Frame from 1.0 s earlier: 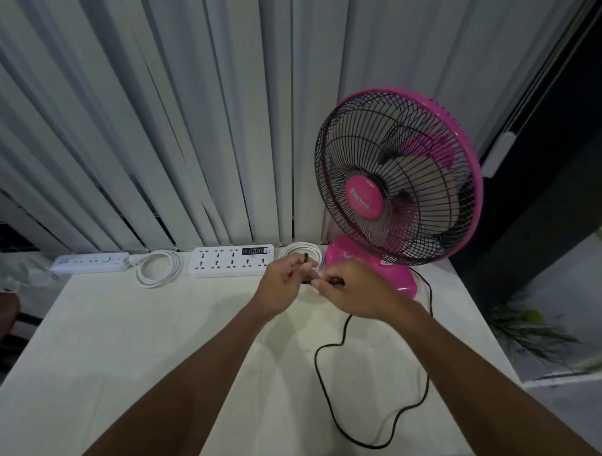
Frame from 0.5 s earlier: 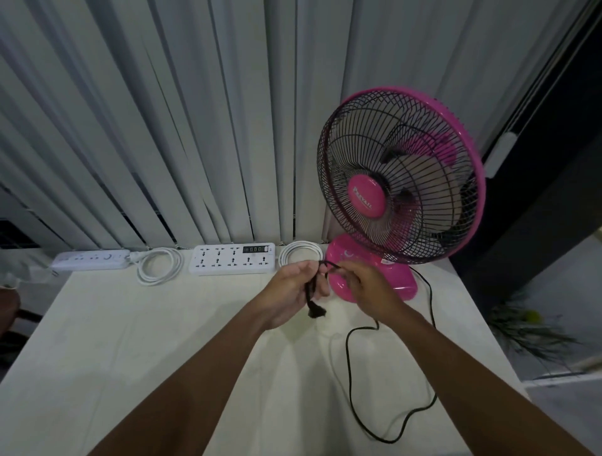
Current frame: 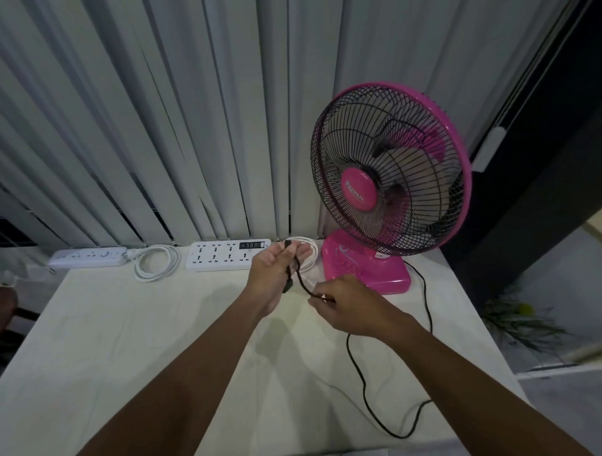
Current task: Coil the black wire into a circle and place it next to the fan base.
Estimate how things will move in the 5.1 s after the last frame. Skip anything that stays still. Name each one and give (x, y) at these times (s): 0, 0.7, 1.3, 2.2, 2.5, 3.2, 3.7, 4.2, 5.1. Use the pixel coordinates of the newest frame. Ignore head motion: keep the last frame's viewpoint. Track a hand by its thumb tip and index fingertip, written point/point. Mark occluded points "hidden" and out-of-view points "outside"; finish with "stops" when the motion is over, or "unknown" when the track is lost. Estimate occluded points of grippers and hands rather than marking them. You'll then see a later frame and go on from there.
black fan power cord: (310, 292) (324, 284) (311, 273) (309, 266) (314, 284) (371, 290) (422, 312) (408, 294) (440, 299)
left hand: (295, 247)/(304, 244) (323, 263)/(334, 266) (315, 254)/(320, 261) (306, 246)/(316, 248) (316, 276)/(320, 286) (367, 270)/(380, 277) (419, 293)/(433, 307) (401, 272)/(413, 277) (430, 268)/(446, 289)
right hand: (312, 297)/(330, 309) (340, 279)/(325, 281) (320, 272)/(335, 280) (318, 296)/(322, 304) (323, 280)/(337, 285) (381, 317)/(374, 311) (428, 288)/(430, 291) (420, 313)/(414, 317) (443, 287)/(434, 280)

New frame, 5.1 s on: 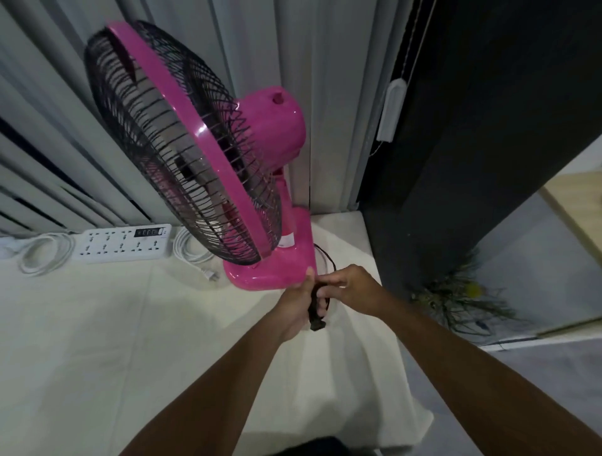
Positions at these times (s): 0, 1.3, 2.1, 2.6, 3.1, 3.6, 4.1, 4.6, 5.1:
black fan power cord: (316, 305) (327, 289) (332, 283) (328, 277) (331, 280) (327, 277) (327, 284) (333, 284) (342, 289)
left hand: (311, 267)/(332, 290) (319, 272)/(317, 274) (324, 272)/(322, 267) (316, 270)/(314, 267) (325, 279)/(318, 274) (313, 264)/(332, 276) (306, 270)/(297, 271) (316, 275)/(307, 283) (338, 288)/(341, 299)
right hand: (317, 292)/(311, 283) (327, 275)/(337, 288) (334, 269)/(335, 279) (334, 271)/(328, 278) (336, 272)/(327, 276) (335, 268)/(327, 265) (341, 277)/(332, 278) (342, 269)/(336, 273) (358, 292)/(348, 281)

